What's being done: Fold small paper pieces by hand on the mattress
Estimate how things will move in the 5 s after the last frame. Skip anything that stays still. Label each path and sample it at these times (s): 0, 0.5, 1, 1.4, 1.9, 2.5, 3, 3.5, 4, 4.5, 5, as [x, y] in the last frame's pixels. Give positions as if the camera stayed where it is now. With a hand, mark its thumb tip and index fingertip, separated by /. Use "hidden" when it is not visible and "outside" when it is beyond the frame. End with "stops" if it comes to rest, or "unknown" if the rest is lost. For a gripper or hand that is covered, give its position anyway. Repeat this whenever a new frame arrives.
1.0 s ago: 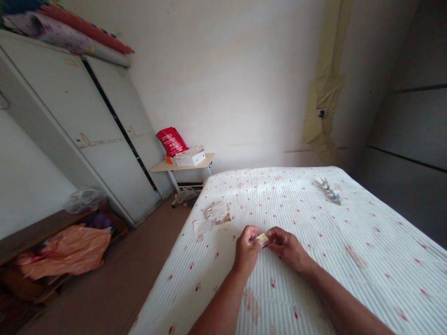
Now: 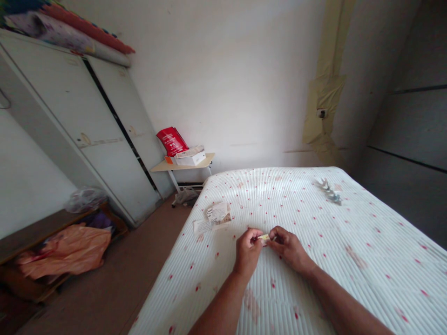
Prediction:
left hand: [261, 240]/[264, 238] [260, 238]/[261, 237] [262, 240]/[263, 241] [264, 242]/[263, 242] [261, 240]/[262, 240] [263, 244]/[265, 245] [257, 245]/[262, 245] [253, 244]/[255, 239] [254, 242]/[256, 245] stops
right hand: [267, 240]/[272, 242] [267, 238]/[271, 241] [269, 239]/[273, 243] [270, 237]/[274, 242] [271, 243]/[272, 246] [269, 248]/[265, 250] [268, 246]/[264, 250] [267, 245]/[263, 249] [267, 241]/[265, 243] stops

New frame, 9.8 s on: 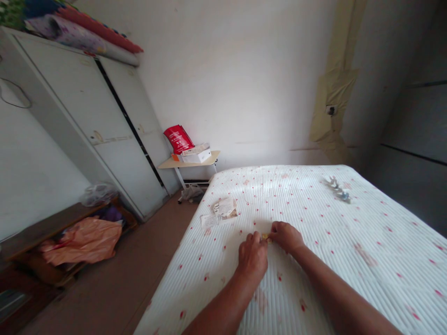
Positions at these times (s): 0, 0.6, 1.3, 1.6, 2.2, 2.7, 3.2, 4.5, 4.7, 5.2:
right hand: [272, 234]/[274, 236] [272, 234]/[274, 237] [271, 238]/[273, 237] [270, 239]/[273, 237] [269, 240]/[273, 237] [271, 239]/[273, 237] [275, 237]/[274, 238] [276, 239]/[278, 242] [277, 240]/[276, 243] [269, 244]/[271, 245]

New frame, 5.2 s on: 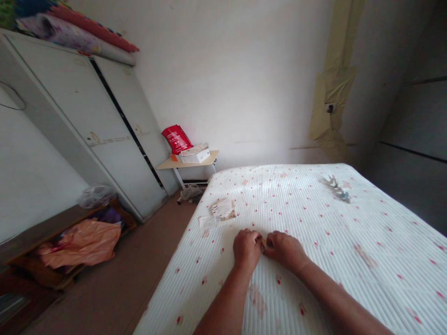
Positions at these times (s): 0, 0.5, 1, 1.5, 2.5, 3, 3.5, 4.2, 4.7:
left hand: [258, 240]/[260, 239] [252, 242]/[259, 239] [256, 243]/[259, 242] [255, 242]/[261, 242] [253, 245]/[262, 242] [252, 245]/[263, 242] [252, 245]/[263, 243] [254, 248]/[263, 239] [255, 248]/[264, 237]
right hand: [268, 245]/[270, 246] [269, 238]/[272, 241] [269, 242]/[263, 243] [266, 240]/[261, 242] [266, 238]/[265, 240] [265, 239]/[266, 240] [265, 240]/[265, 240] [267, 238]/[266, 239] [269, 236]/[268, 237]

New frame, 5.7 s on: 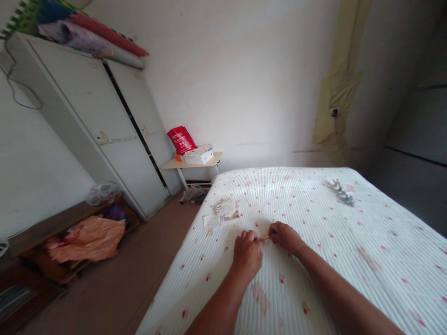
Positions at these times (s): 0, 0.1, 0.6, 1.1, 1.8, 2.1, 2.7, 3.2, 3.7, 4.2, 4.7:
left hand: [258, 247]/[265, 244] [258, 247]/[265, 244] [258, 247]/[265, 243] [258, 248]/[266, 244] [263, 241]/[261, 241] [264, 241]/[261, 240] [263, 241]/[261, 240] [263, 241]/[262, 239] [262, 241]/[261, 240] [262, 242]/[261, 238] [261, 243]/[256, 234]
right hand: [274, 236]/[270, 238] [272, 236]/[271, 238] [273, 237]/[271, 238] [267, 238]/[271, 237] [267, 238]/[270, 237] [269, 238]/[271, 237] [269, 236]/[267, 238] [272, 237]/[268, 238] [268, 239]/[268, 238] [269, 237]/[266, 236] [267, 236]/[261, 233]

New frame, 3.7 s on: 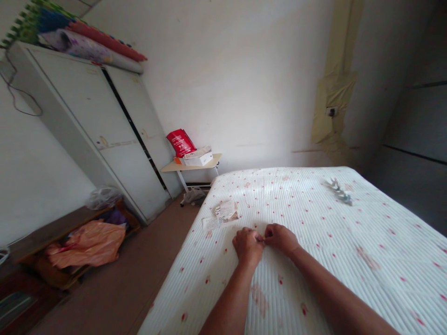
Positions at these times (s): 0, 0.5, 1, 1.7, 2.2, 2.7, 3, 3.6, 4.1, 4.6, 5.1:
left hand: [261, 242]/[261, 241] [262, 243]/[260, 240] [261, 244]/[255, 236] [258, 243]/[258, 242] [260, 237]/[262, 240] [263, 243]/[264, 247] [263, 247]/[264, 251] [261, 248]/[263, 252] [261, 249]/[263, 252] [260, 246]/[262, 249] [260, 246]/[261, 248]
right hand: [268, 240]/[267, 239] [268, 238]/[266, 237] [266, 237]/[261, 235] [267, 239]/[263, 242] [268, 237]/[265, 238] [269, 243]/[270, 247] [269, 246]/[270, 250] [271, 247]/[268, 253] [271, 245]/[269, 251] [271, 243]/[270, 247] [270, 244]/[270, 245]

